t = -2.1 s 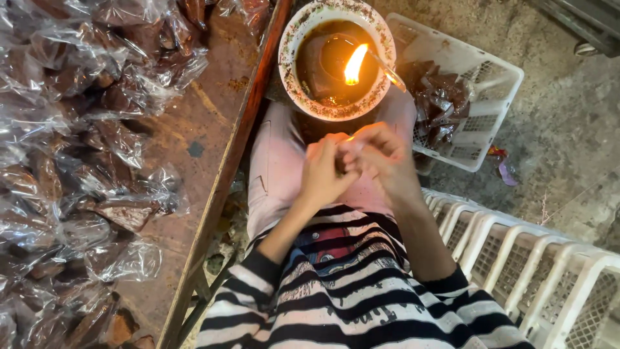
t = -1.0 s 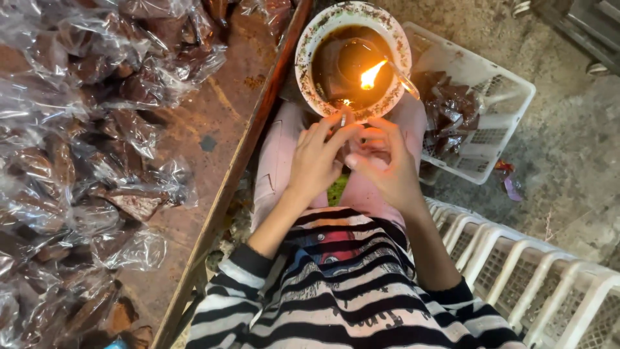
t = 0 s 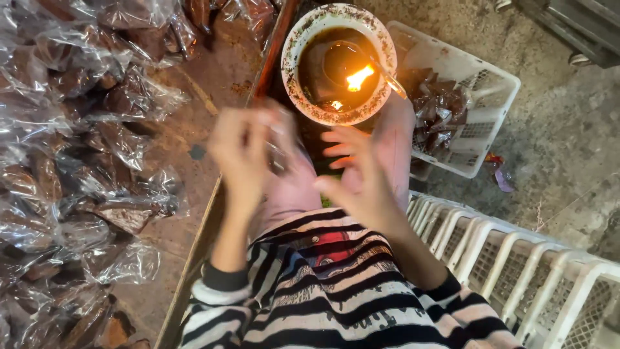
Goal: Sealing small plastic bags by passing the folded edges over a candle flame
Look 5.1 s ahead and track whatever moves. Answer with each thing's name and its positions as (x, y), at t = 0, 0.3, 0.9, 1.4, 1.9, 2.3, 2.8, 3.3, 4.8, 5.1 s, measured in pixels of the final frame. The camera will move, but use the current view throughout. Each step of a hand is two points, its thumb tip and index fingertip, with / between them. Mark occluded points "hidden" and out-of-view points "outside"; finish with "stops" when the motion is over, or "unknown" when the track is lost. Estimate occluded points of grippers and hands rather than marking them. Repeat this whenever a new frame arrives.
brown snack in clear plastic bag: (276, 141) (327, 165) (323, 165) (332, 184) (326, 172) (309, 170) (349, 172) (351, 121) hidden hidden
brown snack in clear plastic bag: (131, 97) (131, 97) (131, 97) (131, 97) (131, 97) (131, 97) (131, 97) (131, 97) (119, 101) (145, 118)
left hand: (267, 112)/(270, 122) (310, 157)/(317, 132) (337, 176)/(309, 184) (335, 192)/(318, 152) (300, 156)/(298, 157) (297, 151)/(277, 158) (361, 190)/(351, 158) (359, 131)/(356, 134) (130, 127)/(128, 92) (177, 126)/(159, 116)
right hand: (316, 180)/(331, 132) (338, 152)/(330, 149) (365, 155)/(373, 131) (349, 157)/(350, 167) (376, 143)/(398, 109) (334, 174)/(340, 181) (359, 158)/(371, 154) (395, 143)/(397, 140) (407, 137)/(428, 116) (399, 131)/(415, 117)

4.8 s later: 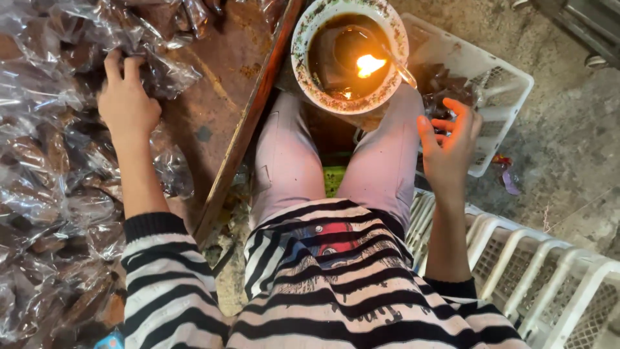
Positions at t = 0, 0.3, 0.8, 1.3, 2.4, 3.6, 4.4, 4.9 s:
brown snack in clear plastic bag: (131, 70) (158, 88) (248, 109) (333, 133) (363, 146) (319, 145) (366, 117) (346, 146)
left hand: (140, 99)/(140, 63) (188, 101)/(170, 89) (232, 103)/(238, 123) (318, 145)/(303, 134) (368, 185)/(366, 174) (295, 113)/(292, 121) (377, 127)/(374, 131) (345, 153)/(353, 122)
right hand: (421, 122)/(444, 101) (414, 115)/(431, 101) (284, 176)/(309, 116) (370, 123)/(375, 124) (374, 141)/(383, 97) (351, 157)/(348, 169) (412, 136)/(412, 129) (351, 147)/(361, 158)

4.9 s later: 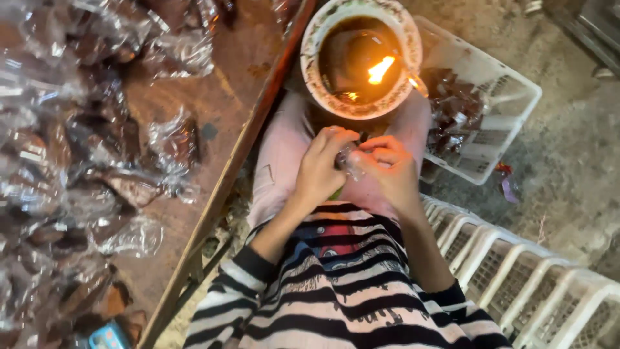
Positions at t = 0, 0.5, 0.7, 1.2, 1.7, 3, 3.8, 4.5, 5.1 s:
brown snack in clear plastic bag: (349, 158) (447, 111) hidden hidden hidden hidden hidden hidden hidden
brown snack in clear plastic bag: (174, 142) (174, 142) (178, 137) (322, 153) (294, 136) (342, 168) (365, 154) (359, 153) (439, 108)
left hand: (347, 164)/(356, 134) (194, 138)/(150, 126) (194, 134)/(166, 133) (309, 156)/(316, 141) (295, 130)/(274, 109) (327, 146)/(325, 150) (373, 174)/(363, 157) (373, 177)/(364, 144) (242, 53)/outside
right hand: (354, 160)/(363, 170) (430, 131)/(483, 103) (377, 141)/(401, 114) (335, 163)/(332, 136) (304, 218)/(316, 158) (401, 130)/(425, 116) (400, 150)/(406, 145) (365, 148)/(370, 157) (428, 130)/(472, 107)

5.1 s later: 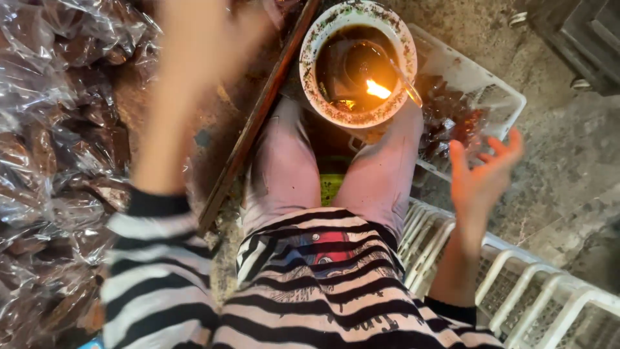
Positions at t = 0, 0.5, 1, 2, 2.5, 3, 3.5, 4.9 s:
brown snack piece: hidden hidden hidden (136, 142) (148, 140) (191, 177) (291, 199) (352, 201)
clear plastic bag: hidden hidden hidden hidden hidden (213, 98) (341, 138) (329, 144)
right hand: (455, 148)/(504, 131) (478, 168)/(501, 160) (449, 129)/(473, 111) (197, 53)/(182, 31) (113, 91)/(117, 37) (241, 127)/(224, 115) (358, 153)/(351, 175) (354, 216)/(387, 200)

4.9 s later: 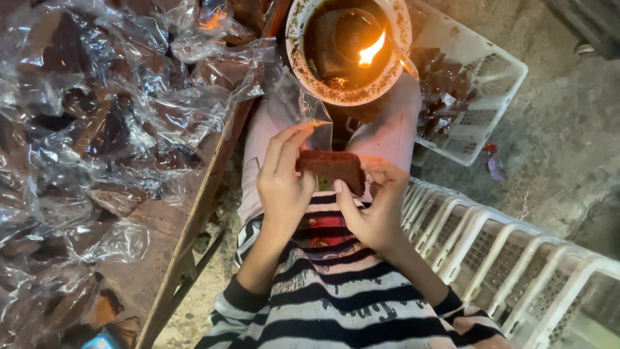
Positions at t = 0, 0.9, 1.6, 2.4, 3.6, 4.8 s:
brown snack piece: (331, 170) (333, 160) (312, 168) (368, 160) (379, 148) hidden
clear plastic bag: (298, 111) (362, 167) (346, 161) (379, 150) (384, 145) hidden
brown snack in clear plastic bag: (229, 72) (229, 72) (229, 72) (229, 72) (229, 72) (343, 143)
left hand: (305, 144)/(314, 129) (350, 169)/(320, 122) (299, 142)/(302, 144) (379, 175)/(368, 148) (360, 160)/(386, 113) (346, 154)/(333, 123)
right hand: (337, 186)/(367, 164) (375, 144)/(376, 135) (388, 145)/(407, 120) (399, 148)/(410, 134) (362, 158)/(397, 121) (391, 160)/(415, 137)

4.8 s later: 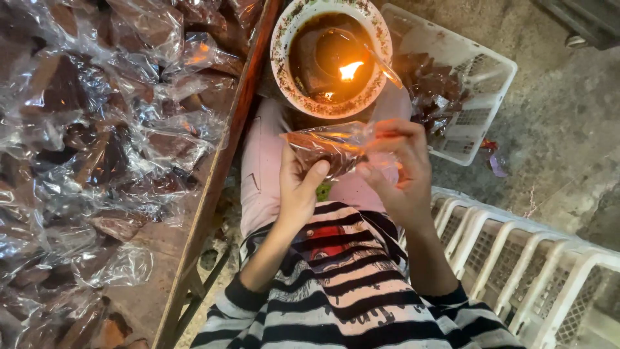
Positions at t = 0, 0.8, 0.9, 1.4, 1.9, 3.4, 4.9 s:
brown snack in clear plastic bag: (327, 152) (321, 165) (320, 160) (330, 182) (340, 161) (355, 140) hidden
left hand: (325, 164)/(310, 135) (334, 176)/(316, 163) (326, 171)/(313, 159) (286, 160)/(327, 150) (321, 157)/(323, 147) (367, 157)/(358, 144) (182, 121)/(179, 128)
right hand: (360, 166)/(382, 142) (365, 157)/(363, 161) (389, 148)/(375, 147) (347, 208)/(343, 205) (354, 143)/(367, 164) (411, 141)/(419, 124) (357, 147)/(392, 110)

